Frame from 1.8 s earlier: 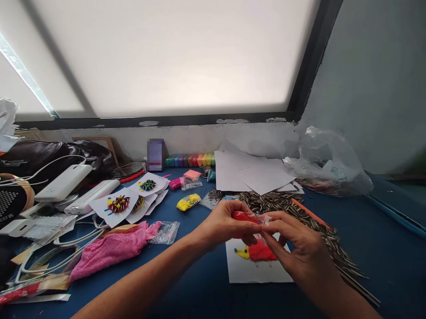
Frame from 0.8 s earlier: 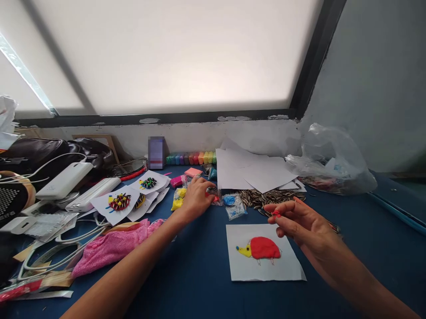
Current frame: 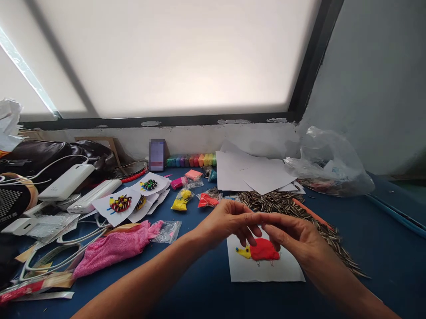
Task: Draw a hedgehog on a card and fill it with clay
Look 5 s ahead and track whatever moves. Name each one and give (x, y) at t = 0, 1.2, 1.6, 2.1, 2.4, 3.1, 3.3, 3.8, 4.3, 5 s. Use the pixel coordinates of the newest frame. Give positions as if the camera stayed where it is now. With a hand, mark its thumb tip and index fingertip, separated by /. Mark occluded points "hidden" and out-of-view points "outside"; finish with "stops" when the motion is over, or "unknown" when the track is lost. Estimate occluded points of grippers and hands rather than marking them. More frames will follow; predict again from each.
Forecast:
small piece of red clay: hidden (264, 224) (261, 223) (257, 231) (254, 240) hidden hidden hidden hidden hidden
left hand: (266, 216)/(260, 228) (261, 219)/(260, 210) (266, 223)/(268, 219) (235, 231)/(236, 230) stops
right hand: (265, 224)/(252, 220) (264, 219)/(263, 230) (259, 226)/(258, 233) (257, 231)/(255, 237) (256, 237)/(255, 244) (254, 240)/(249, 249) (264, 246)/(248, 248) (264, 245)/(246, 252) (263, 245)/(249, 252) (269, 244)/(248, 246)

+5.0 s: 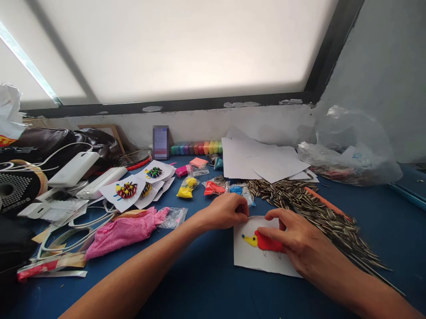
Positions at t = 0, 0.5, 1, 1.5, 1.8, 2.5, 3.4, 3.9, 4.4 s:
left hand: (243, 219)/(246, 220) (242, 218)/(245, 218) (242, 217)/(245, 218) (242, 218)/(245, 219) (244, 215)/(248, 214) (243, 218)/(252, 222) (244, 220)/(256, 227) (244, 226)/(258, 232) (242, 222)/(256, 227)
right hand: (280, 233)/(258, 235) (284, 234)/(257, 234) (283, 234)/(255, 235) (284, 233)/(257, 237) (294, 236)/(262, 232) (273, 239)/(258, 229) (277, 245)/(263, 229) (273, 250)/(259, 230) (271, 253)/(257, 235)

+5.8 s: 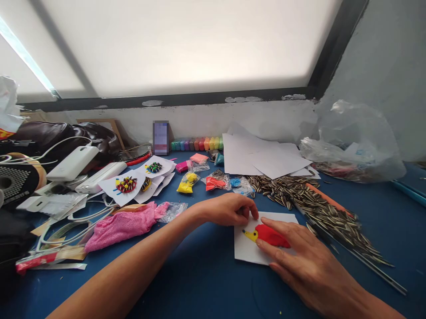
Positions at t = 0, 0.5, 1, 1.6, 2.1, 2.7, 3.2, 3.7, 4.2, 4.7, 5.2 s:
small plastic bag of red clay: (216, 183) (216, 183) (216, 183) (216, 183) (216, 183) (216, 183) (216, 183) (216, 183) (216, 183) (219, 181) (244, 184)
left hand: (243, 221)/(257, 221) (248, 213)/(253, 216) (250, 208)/(253, 211) (250, 209)/(254, 211) (251, 209)/(254, 210) (250, 209)/(253, 210) (250, 209)/(252, 212) (250, 209)/(253, 212) (251, 209)/(253, 212) (215, 191)/(221, 182) (255, 194)/(253, 187)
right hand: (274, 254)/(257, 243) (277, 257)/(260, 245) (280, 243)/(265, 230) (272, 249)/(258, 234) (271, 250)/(260, 234) (273, 250)/(260, 234) (287, 253)/(270, 230) (289, 260)/(272, 234) (285, 251)/(273, 227) (288, 246)/(276, 218) (297, 229)/(284, 211)

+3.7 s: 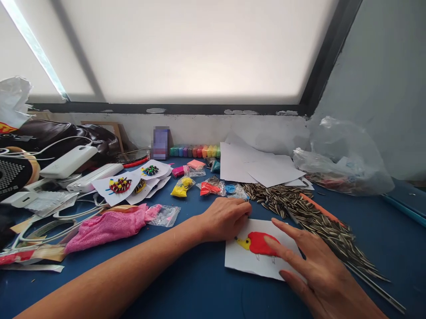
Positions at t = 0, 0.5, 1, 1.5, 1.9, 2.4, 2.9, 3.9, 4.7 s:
small plastic bag of red clay: (212, 188) (212, 188) (214, 186) (238, 188) (257, 202) (257, 206) (258, 216) (259, 223) (256, 211)
left hand: (244, 216)/(246, 219) (244, 216)/(246, 219) (209, 196)/(216, 188) (247, 197)/(246, 191) (263, 208)/(261, 216) (268, 203)/(259, 205) (264, 216)/(264, 218) (272, 224)/(257, 231) (279, 222)/(258, 215)
right hand: (281, 269)/(264, 241) (278, 261)/(266, 235) (280, 254)/(269, 225) (288, 234)/(277, 217) (267, 197)/(259, 212) (275, 207)/(272, 222) (268, 217)/(268, 227) (260, 230)/(257, 227) (268, 225)/(261, 222)

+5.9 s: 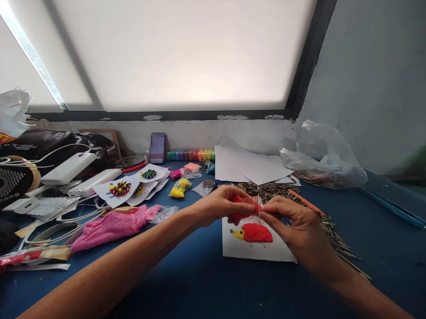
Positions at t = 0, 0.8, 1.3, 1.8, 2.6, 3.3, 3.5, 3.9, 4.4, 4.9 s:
small plastic bag of red clay: (245, 206) (242, 202) (219, 185) (211, 189) stops
small piece of red clay: hidden (259, 211) (267, 207) (271, 217) (266, 213) (262, 215) (265, 211) (261, 214) (271, 226) (268, 226)
left hand: (262, 208)/(257, 211) (262, 202)/(249, 210) (231, 185)/(224, 185) (219, 184)/(217, 186) (270, 215)/(271, 220) (267, 212)/(263, 211) (269, 212)/(267, 214) (269, 212)/(264, 222) (238, 231)/(246, 208) (246, 251)/(251, 222)
right hand: (259, 211)/(254, 217) (261, 208)/(264, 218) (268, 199)/(269, 211) (268, 219)/(268, 225) (262, 218)/(262, 225) (262, 210)/(262, 222) (263, 208)/(265, 221) (263, 213)/(260, 218) (270, 224)/(275, 236) (271, 222)/(275, 234)

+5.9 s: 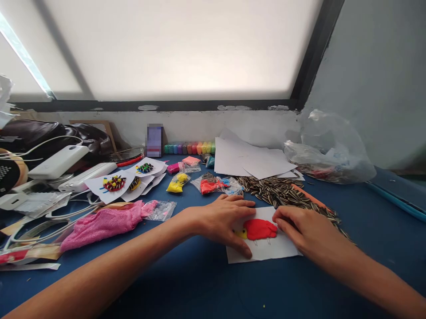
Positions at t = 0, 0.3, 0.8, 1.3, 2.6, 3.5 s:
left hand: (254, 260)/(259, 220) (257, 264)/(265, 215) (271, 280)/(270, 207) (254, 257)/(269, 205) (251, 254)/(262, 207) (250, 255)/(262, 206)
right hand: (278, 217)/(276, 228) (292, 220)/(278, 217) (292, 224)/(275, 210) (292, 223)/(277, 211) (300, 242)/(271, 228) (297, 241)/(266, 228)

